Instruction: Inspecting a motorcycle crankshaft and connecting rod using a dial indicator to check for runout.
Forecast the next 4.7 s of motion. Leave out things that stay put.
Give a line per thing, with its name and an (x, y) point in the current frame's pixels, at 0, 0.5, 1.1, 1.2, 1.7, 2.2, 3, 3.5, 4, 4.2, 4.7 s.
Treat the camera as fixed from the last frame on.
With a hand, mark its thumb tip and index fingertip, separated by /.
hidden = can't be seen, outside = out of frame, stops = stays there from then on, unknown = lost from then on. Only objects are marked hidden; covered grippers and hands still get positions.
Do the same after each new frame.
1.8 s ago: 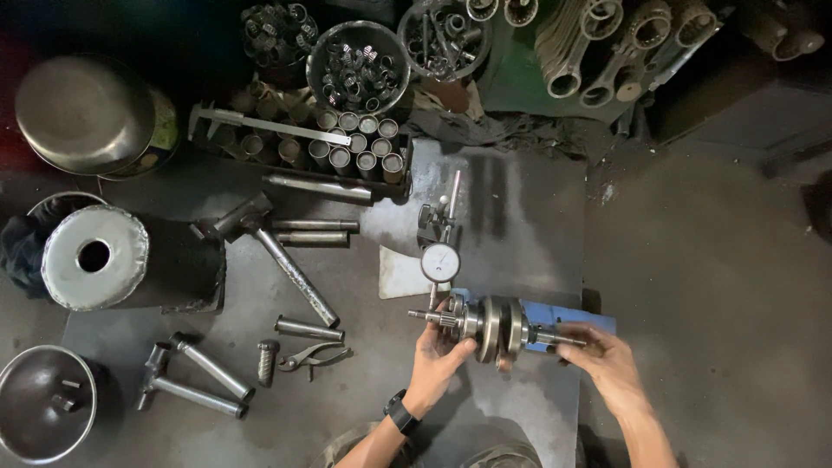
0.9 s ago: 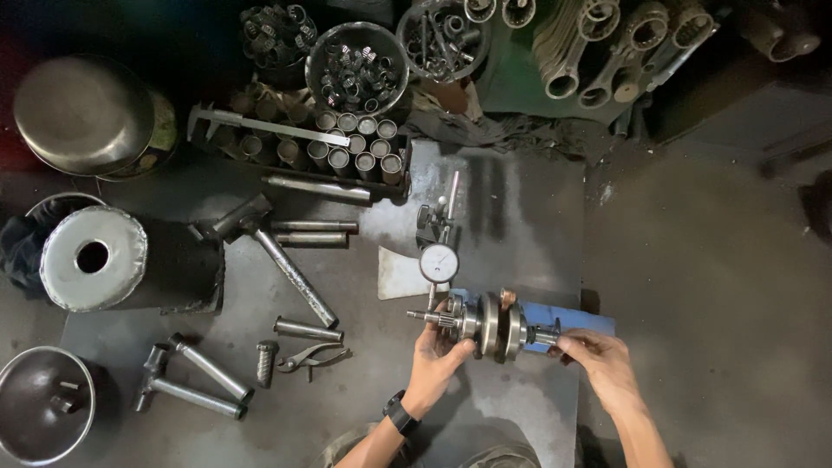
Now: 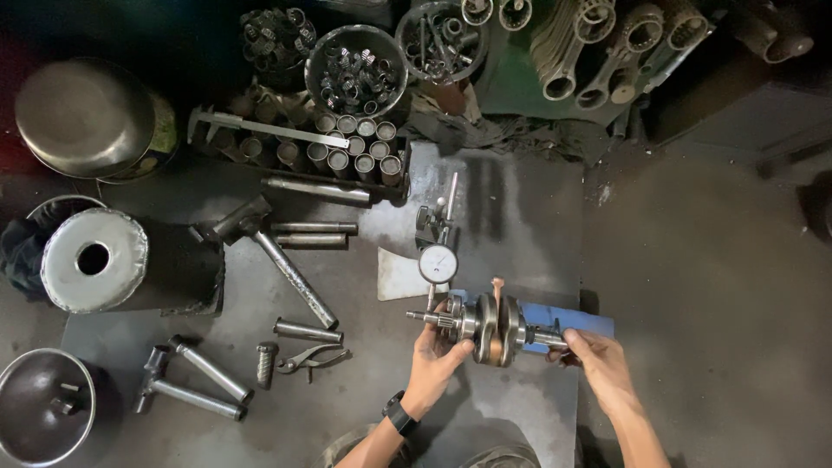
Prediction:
steel crankshaft with copper-colored connecting rod: (495, 330) (496, 327) (496, 329) (496, 329) (496, 328) (497, 330) (503, 378) (562, 443) outside outside outside
left hand: (470, 344)/(450, 300) (468, 343)/(448, 300) (469, 343)/(450, 300) (468, 343)/(450, 300) (469, 344)/(450, 301) (471, 344)/(451, 301) (424, 324)/(459, 319) (514, 357)/(544, 377) outside outside outside
right hand: (568, 334)/(555, 341) (558, 344)/(556, 340) (560, 345)/(557, 341) (560, 343)/(556, 343) (559, 348)/(558, 338) (562, 339)/(556, 346) (602, 427)/(586, 419) outside/(587, 385) outside outside outside

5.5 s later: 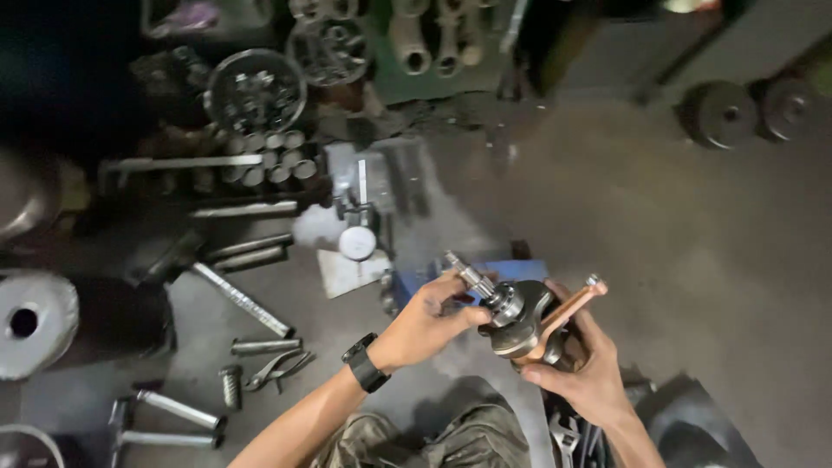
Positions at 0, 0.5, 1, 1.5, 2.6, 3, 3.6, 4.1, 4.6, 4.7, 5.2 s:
steel crankshaft with copper-colored connecting rod: (524, 321) (412, 287) (403, 282) (408, 281) (404, 276) (404, 276) (404, 277) (401, 273) (390, 277) (385, 276) (382, 319)
left hand: (488, 319)/(496, 291) (355, 301)/(358, 292) (363, 298)/(364, 295) (367, 295)/(368, 293) (374, 294)/(358, 265) (374, 294)/(357, 264) (374, 295)/(359, 265) (376, 297)/(361, 268) (380, 316)/(361, 287) (368, 326)/(349, 296) (296, 276)/(326, 263)
right hand: (525, 372)/(551, 288) (448, 298)/(450, 250) (437, 281)/(439, 268) (441, 281)/(442, 268) (459, 277)/(458, 270) (462, 268)/(461, 275) (464, 272)/(464, 274) (455, 286)/(453, 254) (384, 261)/(387, 227) (384, 259)/(387, 231) (405, 276)/(397, 275)

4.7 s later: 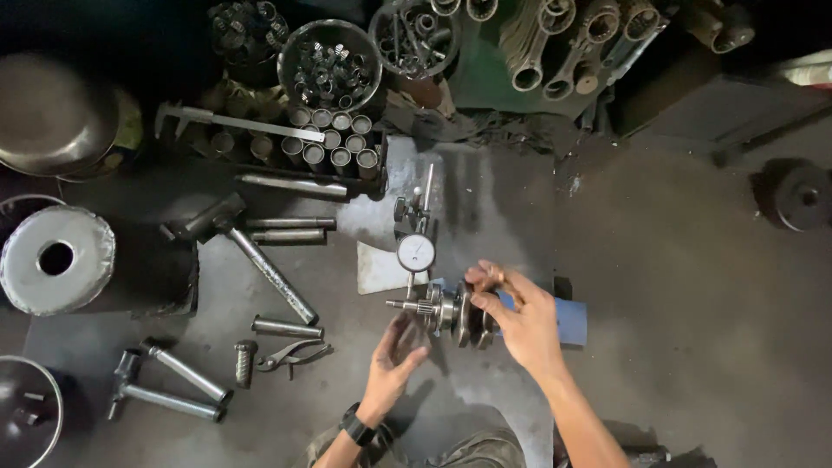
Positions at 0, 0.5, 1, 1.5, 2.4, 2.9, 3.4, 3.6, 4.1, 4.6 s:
steel crankshaft with copper-colored connecting rod: (472, 316) (501, 381) (487, 340) (479, 320) (468, 306) (469, 315) stops
left hand: (422, 352)/(404, 314) (386, 296)/(412, 286) (427, 298)/(462, 274) (425, 328)/(426, 314) (418, 314)/(421, 304) (397, 246)/(388, 200) (408, 240)/(402, 199) stops
right hand: (476, 298)/(482, 268) (535, 341)/(524, 336) (518, 388)/(513, 355) (525, 315)/(524, 282) (511, 299)/(512, 282) (519, 312)/(515, 322) (518, 319)/(518, 331) (517, 319)/(516, 330) (512, 337)/(514, 312) (513, 333)/(516, 316)

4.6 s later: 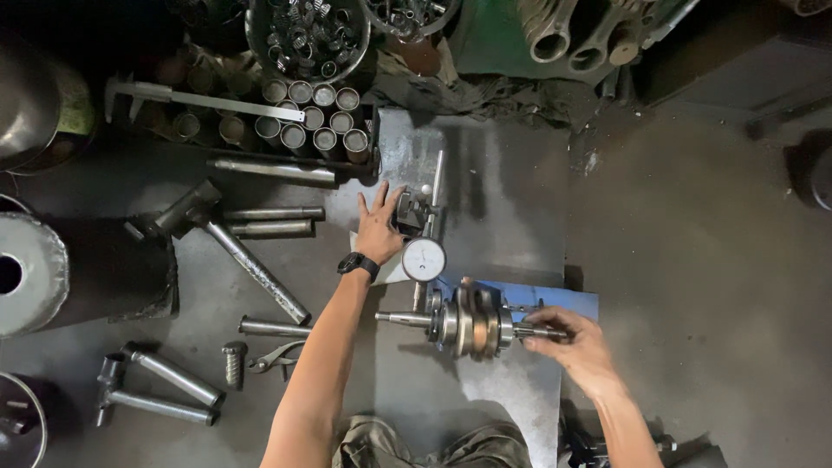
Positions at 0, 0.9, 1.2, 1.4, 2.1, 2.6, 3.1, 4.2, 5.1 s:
steel crankshaft with copper-colored connecting rod: (474, 321) (472, 329) (472, 324) (472, 331) (473, 333) (520, 409) outside outside (526, 395)
left hand: (413, 229)/(403, 187) (400, 260)/(378, 224) (420, 348)/(413, 314) (434, 351)/(428, 315) (425, 343)/(416, 315) (447, 359)/(475, 357) outside outside (461, 394)/(458, 363)
right hand: (526, 346)/(529, 325) (530, 340)/(529, 315) (532, 333)/(527, 334) (527, 346)/(527, 327) (535, 339)/(529, 336) (518, 454)/(565, 346) outside/(635, 447) outside (571, 444)/(580, 352)

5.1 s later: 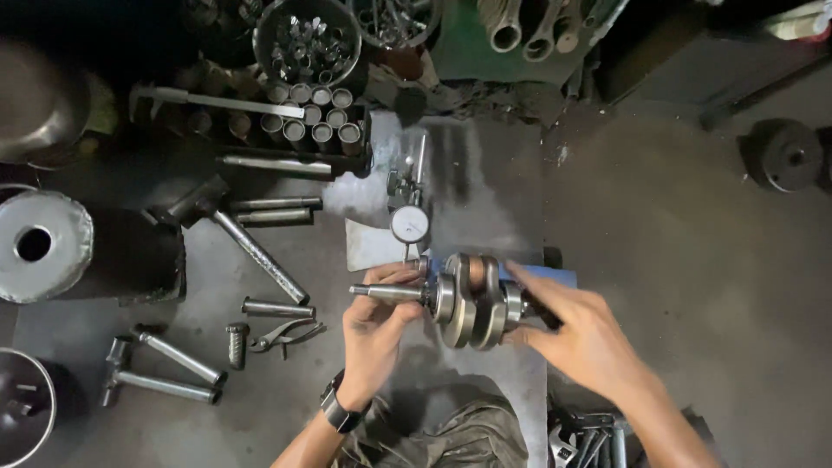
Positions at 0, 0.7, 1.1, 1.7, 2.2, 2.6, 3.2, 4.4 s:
steel crankshaft with copper-colored connecting rod: (472, 302) (455, 290) (454, 290) (448, 289) stops
right hand: (511, 340)/(514, 261) (477, 333)/(483, 246) (475, 328)/(483, 247) (503, 287)/(496, 294) (502, 294)/(497, 286) (498, 300)/(498, 288) (499, 294)/(496, 282) (506, 278)/(498, 278)

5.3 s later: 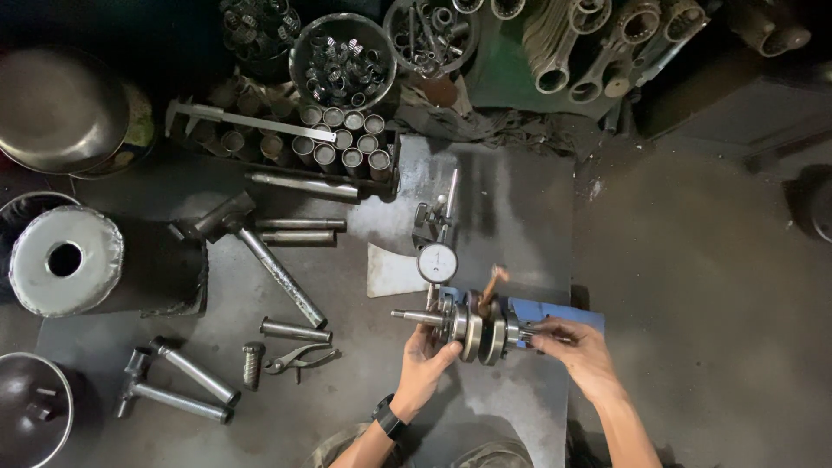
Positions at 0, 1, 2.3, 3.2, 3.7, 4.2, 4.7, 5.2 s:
steel crankshaft with copper-colored connecting rod: (482, 328) (484, 326) (498, 350) (498, 349) (499, 352) (482, 315) stops
left hand: (458, 344)/(448, 312) (458, 348)/(447, 314) (427, 251)/(426, 204) (430, 248)/(426, 203) (429, 246)/(426, 203) (432, 244)/(422, 198) (430, 243)/(422, 199) (426, 248)/(421, 204)
right hand: (537, 341)/(535, 331) (534, 352)/(534, 319) (565, 348)/(554, 352) (565, 344)/(557, 328) (568, 341)/(559, 335) (455, 319)/(446, 305) (440, 317)/(436, 308) (579, 330)/(579, 319)

